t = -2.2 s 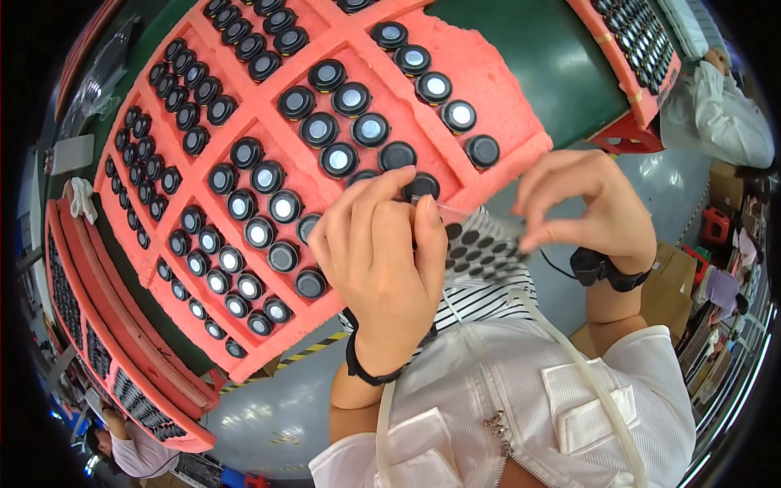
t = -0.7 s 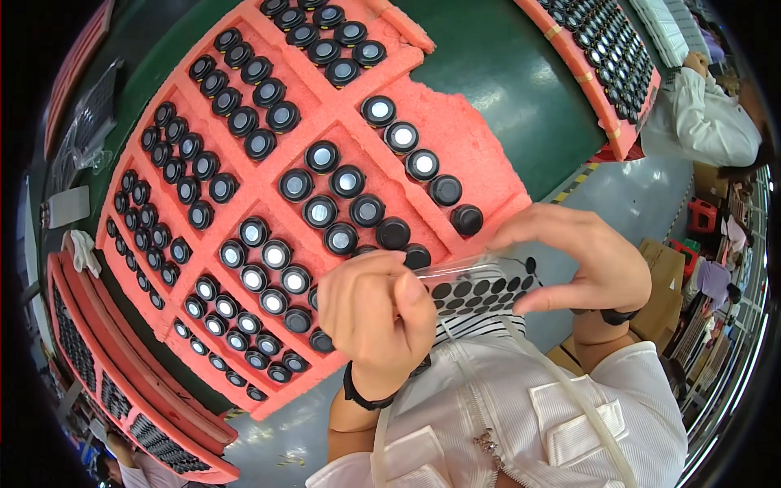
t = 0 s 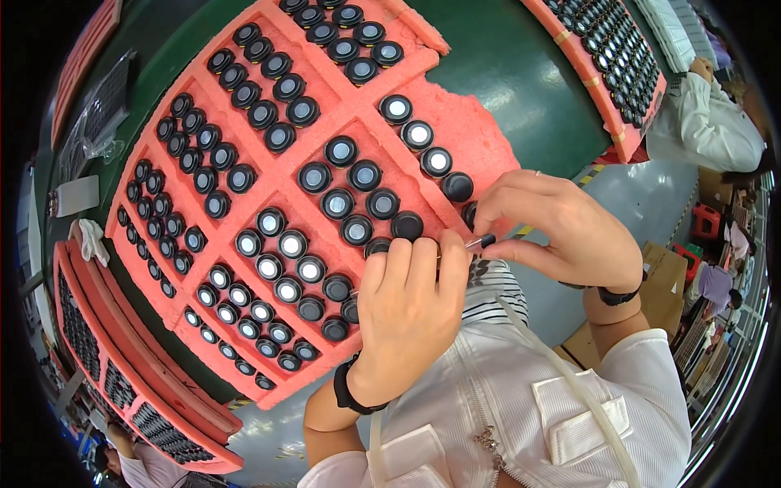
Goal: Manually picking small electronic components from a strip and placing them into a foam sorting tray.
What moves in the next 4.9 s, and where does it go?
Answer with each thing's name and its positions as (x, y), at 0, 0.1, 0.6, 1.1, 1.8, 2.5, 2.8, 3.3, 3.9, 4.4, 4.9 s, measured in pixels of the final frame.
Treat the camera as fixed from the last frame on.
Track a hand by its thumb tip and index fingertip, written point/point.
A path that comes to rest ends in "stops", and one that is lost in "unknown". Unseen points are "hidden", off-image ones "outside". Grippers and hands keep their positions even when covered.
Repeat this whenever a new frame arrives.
clear sheet of black dot stickers: (476, 262) (479, 258) (478, 257) (479, 254) (478, 237) (471, 238) (479, 250) (470, 230) (473, 225) (466, 221) (478, 228)
black round sticker: (487, 240) (489, 237) (476, 229) (482, 234) (441, 159) stops
black round sticker: hidden hidden hidden hidden hidden hidden (476, 229) (452, 147) (423, 133) stops
left hand: (451, 260)/(443, 237) (455, 259)/(446, 240) (455, 250)/(442, 242) (455, 250)/(441, 235) (456, 230)/(437, 190) (444, 230)/(430, 218) (453, 238)/(441, 245) (432, 209)/(419, 172) (433, 210)/(422, 166) (435, 202)/(419, 172) (452, 224)/(442, 189)
right hand: (489, 256)/(489, 225) (489, 252)/(494, 228) (487, 242)/(493, 223) (494, 244)/(503, 225) (455, 164)/(462, 158) (479, 227)/(479, 198) (494, 242)/(489, 220) (466, 165)/(478, 155) (437, 138)/(443, 131) (458, 156)/(454, 128) (481, 234)/(471, 207)

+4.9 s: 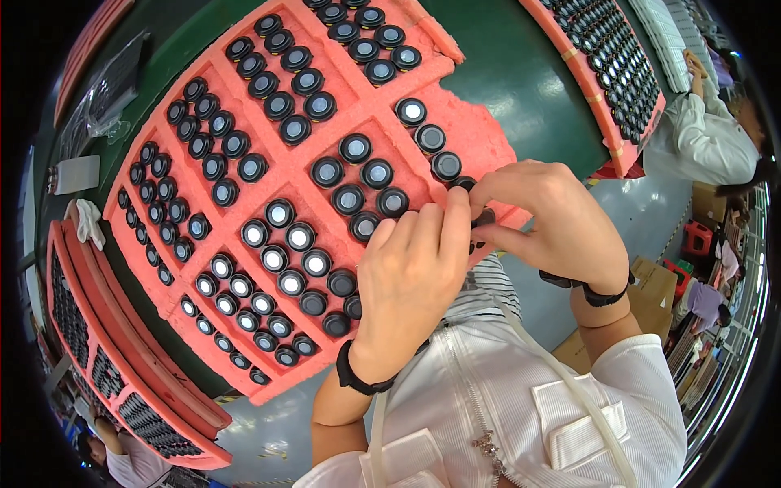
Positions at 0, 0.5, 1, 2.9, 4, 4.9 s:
clear sheet of black dot stickers: (480, 232) (458, 230) (464, 226) (466, 216) (439, 281) (444, 322)
black round sticker: hidden hidden (450, 212) (411, 112) stops
left hand: (455, 227)/(448, 193) (425, 199)/(421, 170) (410, 199)/(415, 158) (419, 184)/(412, 143) (399, 283)/(397, 260) (437, 314)/(427, 305)
right hand: (483, 238)/(474, 211) (487, 223)/(490, 206) (467, 215)/(469, 202) (424, 114)/(431, 107) (482, 275)/(474, 239) (454, 314)/(451, 305)

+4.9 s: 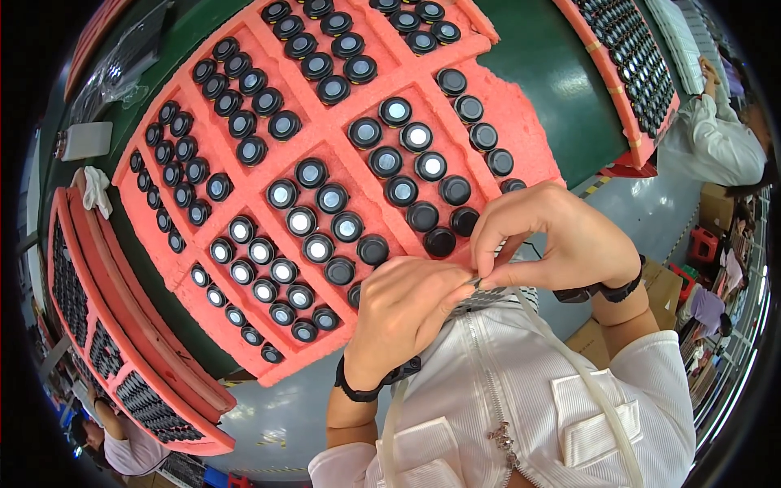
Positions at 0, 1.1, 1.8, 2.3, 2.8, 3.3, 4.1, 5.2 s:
clear sheet of black dot stickers: (480, 293) (461, 292) (456, 284) (467, 287) (482, 282) (483, 280) (477, 261) (463, 274)
black round sticker: (476, 282) (404, 190) stops
black round sticker: hidden hidden hidden (448, 260) (434, 167) stops
black round sticker: hidden hidden hidden hidden hidden hidden (466, 247) (387, 161)
left hand: (471, 286)/(462, 275) (420, 255)/(408, 260) (415, 255)/(405, 258) (432, 252)/(419, 252) (443, 238)/(431, 240) (438, 231)/(428, 236) (431, 241)/(421, 248) (412, 235)/(398, 242)
right hand: (490, 285)/(488, 274) (421, 193)/(428, 181) (435, 219)/(439, 200) (461, 268)/(466, 250) (447, 166)/(458, 162) (445, 170)/(454, 162) (477, 252)/(486, 234) (402, 163)/(410, 150)

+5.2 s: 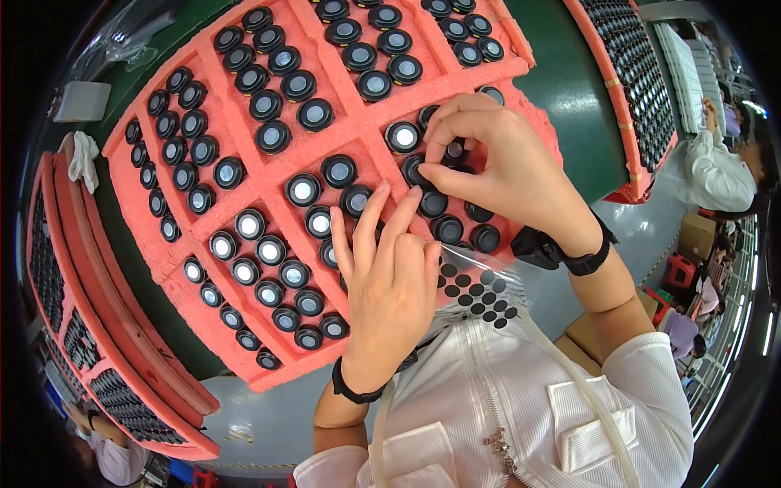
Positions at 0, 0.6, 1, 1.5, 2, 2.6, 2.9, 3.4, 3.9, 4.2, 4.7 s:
clear sheet of black dot stickers: (478, 289) (483, 276) (475, 274) (481, 282) (484, 272) (485, 270) (486, 268) (481, 256) (472, 254) (464, 254) (466, 257)
black round sticker: hidden hidden (490, 257) (501, 272) (412, 131) (399, 137) stops
black round sticker: hidden hidden hidden hidden hidden hidden hidden (508, 239) (501, 238) (498, 238) (512, 272)
left hand: (429, 247)/(416, 253) (416, 250)/(406, 261) (425, 260)/(417, 282) (416, 241)/(406, 249) (425, 215)/(407, 216) (425, 212)/(406, 217) (418, 214)/(404, 217) (413, 237)/(409, 249) (405, 235)/(401, 246) (403, 233)/(401, 241) (401, 218)/(394, 222)
right hand: (430, 174)/(440, 161) (506, 269)/(505, 240) (498, 270)/(502, 247) (515, 272)/(517, 249) (428, 132)/(435, 122) (414, 134)/(419, 122) (438, 167)/(437, 139) (511, 268)/(516, 235) (504, 258)/(511, 230) (500, 248)/(509, 227) (513, 259)/(524, 243)

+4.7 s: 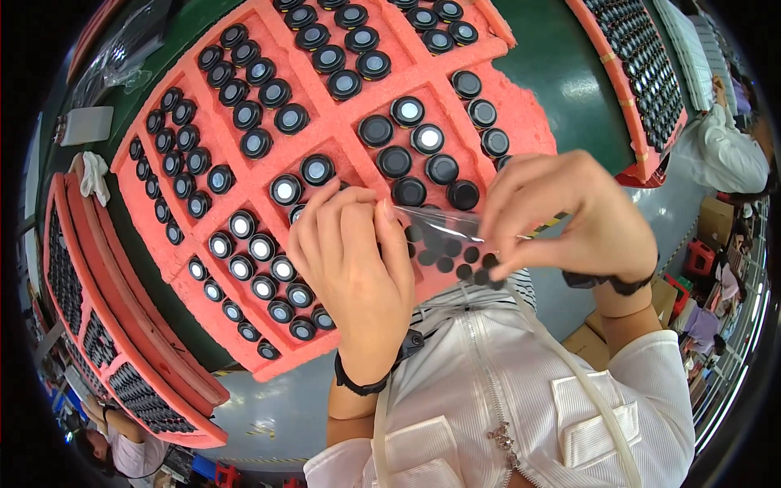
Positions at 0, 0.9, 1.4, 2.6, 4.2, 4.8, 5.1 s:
clear sheet of black dot stickers: (449, 248) (484, 268) (490, 253) (497, 241) (381, 304) (281, 319) (269, 311)
pink foam tray of round components: (343, 128) (343, 128) (343, 128) (343, 128) (343, 128) (309, 145) (312, 124)
black round sticker: (491, 262) (427, 140) stops
black round sticker: hidden hidden hidden (478, 225) (410, 114) stops
left hand: (381, 211)/(374, 215) (442, 214)/(425, 214) (424, 213)/(411, 218) (457, 207)/(438, 208) (297, 293)/(320, 303) (215, 346)/(226, 321) (218, 324)/(231, 301)
right hand: (495, 248)/(506, 231) (442, 142)/(448, 134) (489, 273)/(476, 205) (490, 234)/(493, 212) (530, 118)/(514, 83) (536, 162)/(544, 116) (535, 187)/(560, 149)

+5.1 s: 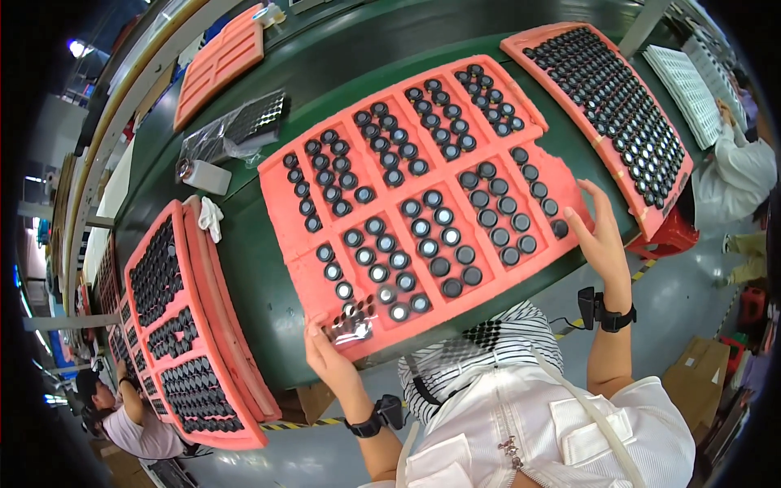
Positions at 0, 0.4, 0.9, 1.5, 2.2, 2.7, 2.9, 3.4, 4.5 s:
clear sheet of black dot stickers: (360, 329) (404, 315) (453, 347) (458, 340) (456, 345) (450, 345) (440, 334) (437, 343) (436, 348)
black round sticker: hidden hidden (435, 337) (442, 348) (418, 290) stops
black round sticker: hidden hidden hidden hidden hidden hidden (435, 334) (436, 333) (397, 294)
left hand: (309, 328)/(325, 315) (342, 312)/(358, 313) (434, 327)/(427, 329) (437, 332)/(432, 333) (431, 331)/(423, 332) (423, 328)/(417, 328) (412, 323)/(410, 325) (417, 328)/(411, 331) (405, 329)/(400, 334)
right hand: (571, 210)/(582, 183) (535, 276)/(534, 253) (446, 351)/(440, 328) (451, 353)/(453, 339) (430, 292)/(433, 285) (431, 296)/(432, 285) (443, 329)/(441, 313) (444, 340)/(446, 327) (407, 293)/(406, 285)

